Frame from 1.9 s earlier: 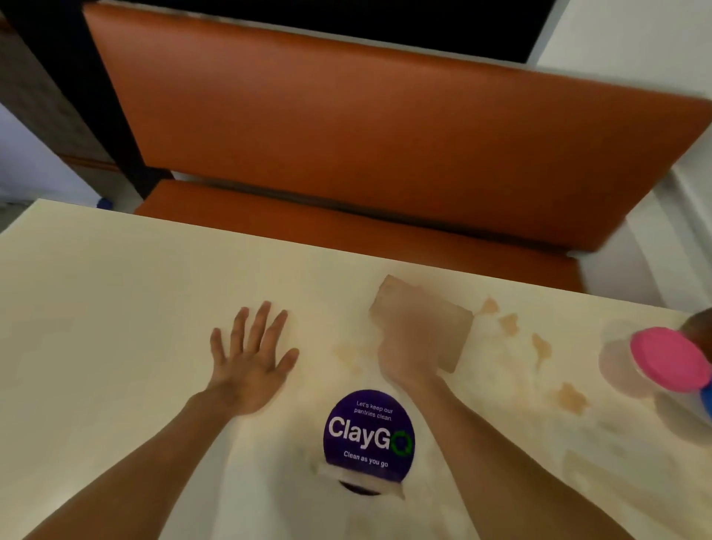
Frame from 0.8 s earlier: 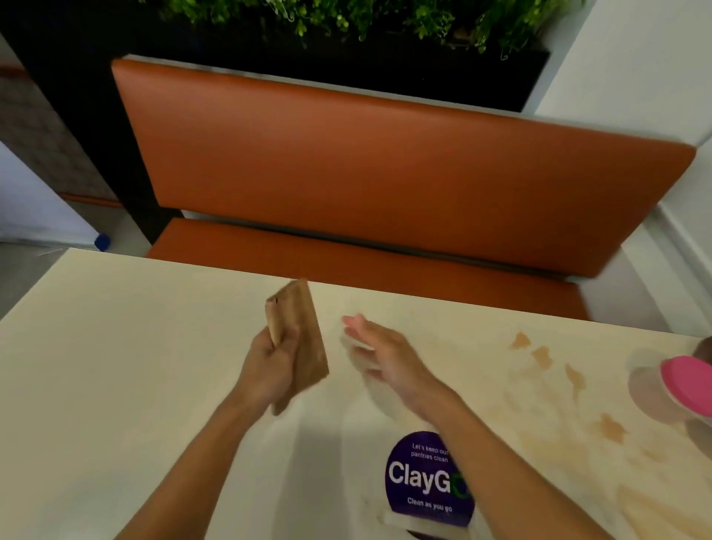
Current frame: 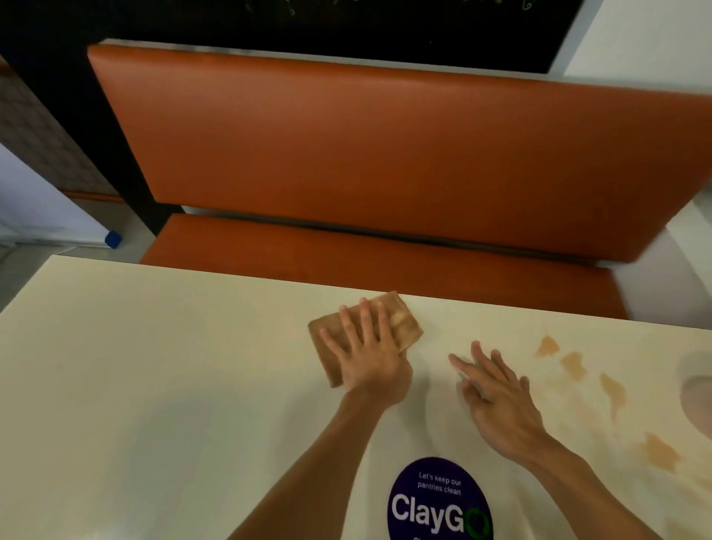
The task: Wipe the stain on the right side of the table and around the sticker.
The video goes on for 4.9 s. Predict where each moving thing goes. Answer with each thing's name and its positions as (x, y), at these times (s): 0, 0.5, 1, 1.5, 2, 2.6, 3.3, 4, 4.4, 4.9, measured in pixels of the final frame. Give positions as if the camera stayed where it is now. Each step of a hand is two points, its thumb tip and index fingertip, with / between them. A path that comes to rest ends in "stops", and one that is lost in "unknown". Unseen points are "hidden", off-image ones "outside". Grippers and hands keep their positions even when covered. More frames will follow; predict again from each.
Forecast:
folded brown cloth: (365, 336) (431, 407) (495, 337) (560, 388) (605, 389) (654, 419) (600, 426) (629, 330) (609, 384) (540, 451)
left hand: (402, 338)/(378, 298) (464, 422)/(477, 387) (522, 346)/(527, 304) (575, 417)/(608, 393) (593, 396)/(610, 419) (638, 383)/(597, 347) (457, 396)/(447, 338) (454, 394)/(446, 340) (456, 391)/(450, 339) (459, 392)/(449, 336)
right hand: (462, 376)/(449, 349) (532, 385)/(517, 370) (611, 455)/(598, 418) (637, 472)/(612, 426) (615, 443)/(613, 405) (665, 396)/(622, 374) (549, 395)/(606, 380) (651, 380)/(661, 314) (571, 384)/(595, 341) (537, 470)/(500, 421)

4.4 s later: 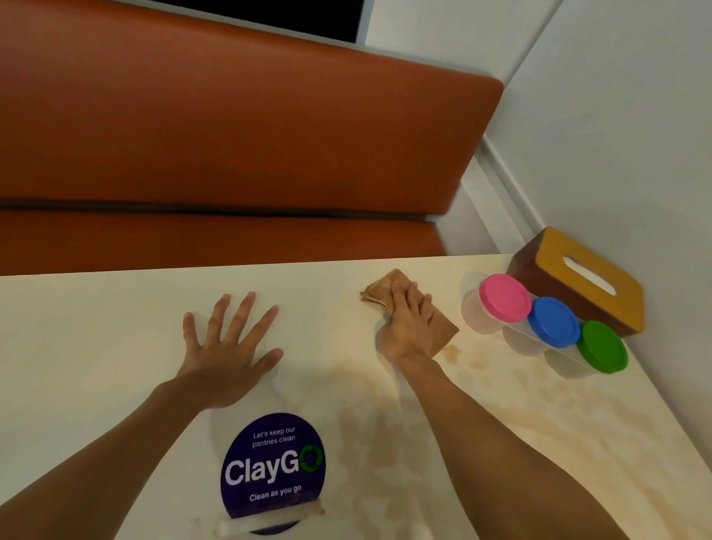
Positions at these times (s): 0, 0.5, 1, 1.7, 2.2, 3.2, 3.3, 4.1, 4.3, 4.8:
folded brown cloth: (409, 312) (357, 381) (349, 386) (357, 434) (386, 526) outside outside outside outside outside
left hand: (281, 351)/(273, 303) (280, 350)/(272, 301) (280, 351)/(273, 303) (266, 345)/(270, 305) (268, 344)/(266, 308) outside/(237, 536) outside outside outside outside
right hand: (384, 319)/(398, 279) (357, 398)/(323, 366) (379, 390)/(338, 368) (371, 457)/(324, 437) outside/(344, 512) (454, 537)/(431, 500) outside/(428, 504) outside/(425, 504) outside/(426, 504) outside/(433, 508)

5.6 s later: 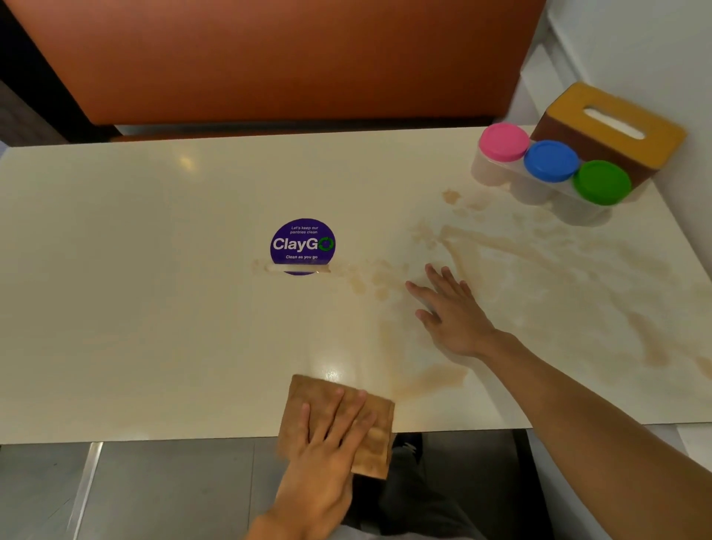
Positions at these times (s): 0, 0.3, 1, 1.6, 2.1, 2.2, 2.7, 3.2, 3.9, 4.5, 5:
folded brown cloth: (336, 425) (340, 317) (369, 280) (375, 349) (311, 316) (291, 275) (342, 377) (412, 425) (451, 324) (475, 403) (375, 401)
left hand: (345, 477)/(379, 417) (333, 321)/(346, 313) (385, 305)/(390, 262) (377, 377)/(405, 343) (307, 313)/(333, 305) (287, 288)/(303, 258) (358, 431)/(361, 367) (427, 441)/(442, 388) (421, 276)/(430, 274) (312, 334)/(320, 296) (311, 333)/(320, 295)
right hand: (421, 306)/(409, 279) (427, 306)/(413, 281) (428, 306)/(419, 275) (439, 307)/(430, 271) (439, 306)/(429, 273) (440, 306)/(428, 274) (439, 305)/(428, 275) (434, 307)/(422, 292) (447, 310)/(438, 301) (453, 413)/(487, 368) (346, 429)/(374, 371)

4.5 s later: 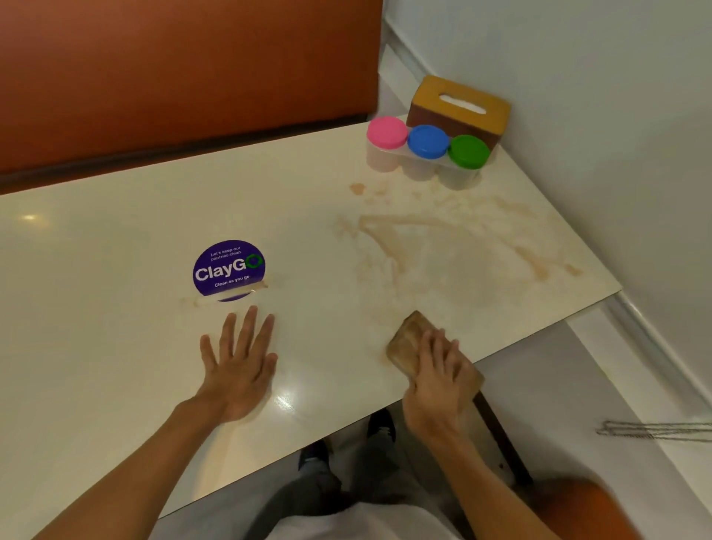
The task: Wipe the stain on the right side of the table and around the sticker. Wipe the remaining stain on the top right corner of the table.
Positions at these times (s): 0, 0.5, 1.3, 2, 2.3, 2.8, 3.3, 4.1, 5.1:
folded brown cloth: (434, 359) (350, 393) (356, 287) (315, 414) (300, 420) (353, 246) (362, 184) (343, 239) (333, 202)
left hand: (271, 353)/(267, 314) (270, 353)/(266, 314) (271, 347)/(268, 308) (248, 350)/(262, 314) (251, 352)/(255, 318) (295, 297)/(300, 277) (300, 218)/(282, 197) (286, 219)/(283, 198) (333, 182)/(341, 184)
right hand: (419, 375)/(434, 326) (332, 430)/(341, 366) (354, 305)/(336, 269) (317, 439)/(277, 416) (317, 426)/(278, 411) (366, 258)/(348, 239) (365, 200)/(349, 166) (347, 249)/(318, 234) (382, 181)/(367, 181)

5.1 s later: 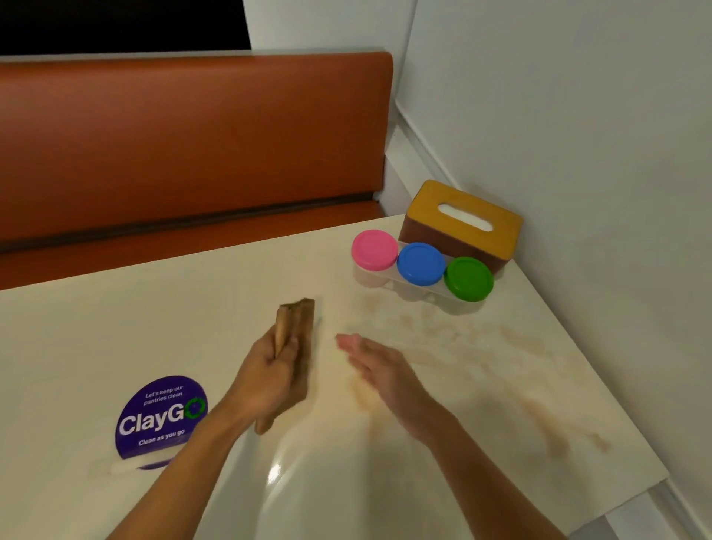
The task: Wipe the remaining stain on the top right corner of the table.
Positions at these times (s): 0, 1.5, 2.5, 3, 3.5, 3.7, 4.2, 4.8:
folded brown cloth: (290, 359) (394, 333) (351, 373) (289, 507) (363, 336) (363, 349) (316, 437) outside
left hand: (293, 335)/(305, 331) (421, 348)/(420, 308) (362, 401)/(392, 378) (307, 536)/(343, 513) (374, 348)/(401, 324) (375, 374)/(390, 336) (331, 479)/(345, 418) outside
right hand: (352, 339)/(335, 334) (448, 378)/(456, 347) (449, 386)/(459, 350) (451, 392)/(457, 356) (452, 422)/(460, 380) stops

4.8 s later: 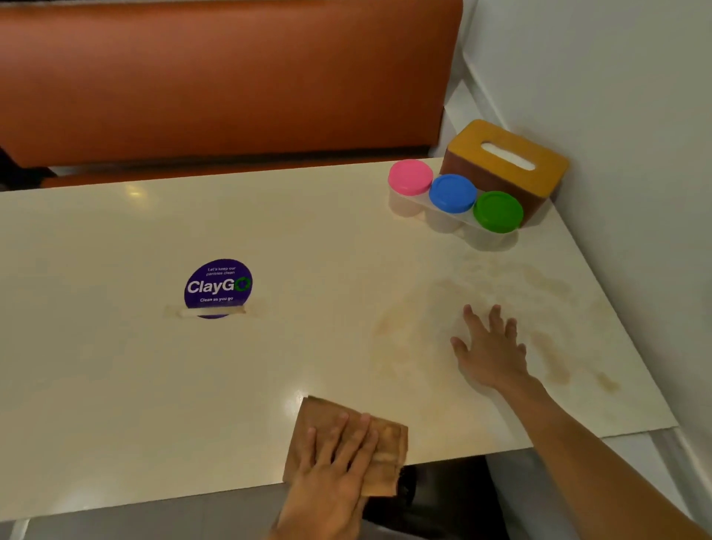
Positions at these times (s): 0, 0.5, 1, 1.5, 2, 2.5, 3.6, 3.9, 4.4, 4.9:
folded brown cloth: (346, 446) (340, 324) (391, 429) (393, 363) (391, 356) (439, 419) (458, 408) (506, 387) (614, 333) (592, 397)
left hand: (368, 515)/(374, 454) (356, 333)/(362, 295) (418, 480)/(413, 419) (387, 359)/(400, 362) (410, 382)/(412, 343) (418, 427)/(421, 435) (451, 373)/(472, 387) (489, 341)/(506, 348) (414, 356)/(401, 310) (418, 356)/(406, 313)
right hand: (455, 336)/(469, 303) (455, 343)/(466, 310) (459, 343)/(469, 310) (473, 351)/(473, 317) (475, 352)/(473, 317) (474, 353)/(473, 319) (487, 326)/(449, 341) (495, 369)/(472, 348) (629, 352)/(619, 313) (564, 401)/(579, 353)

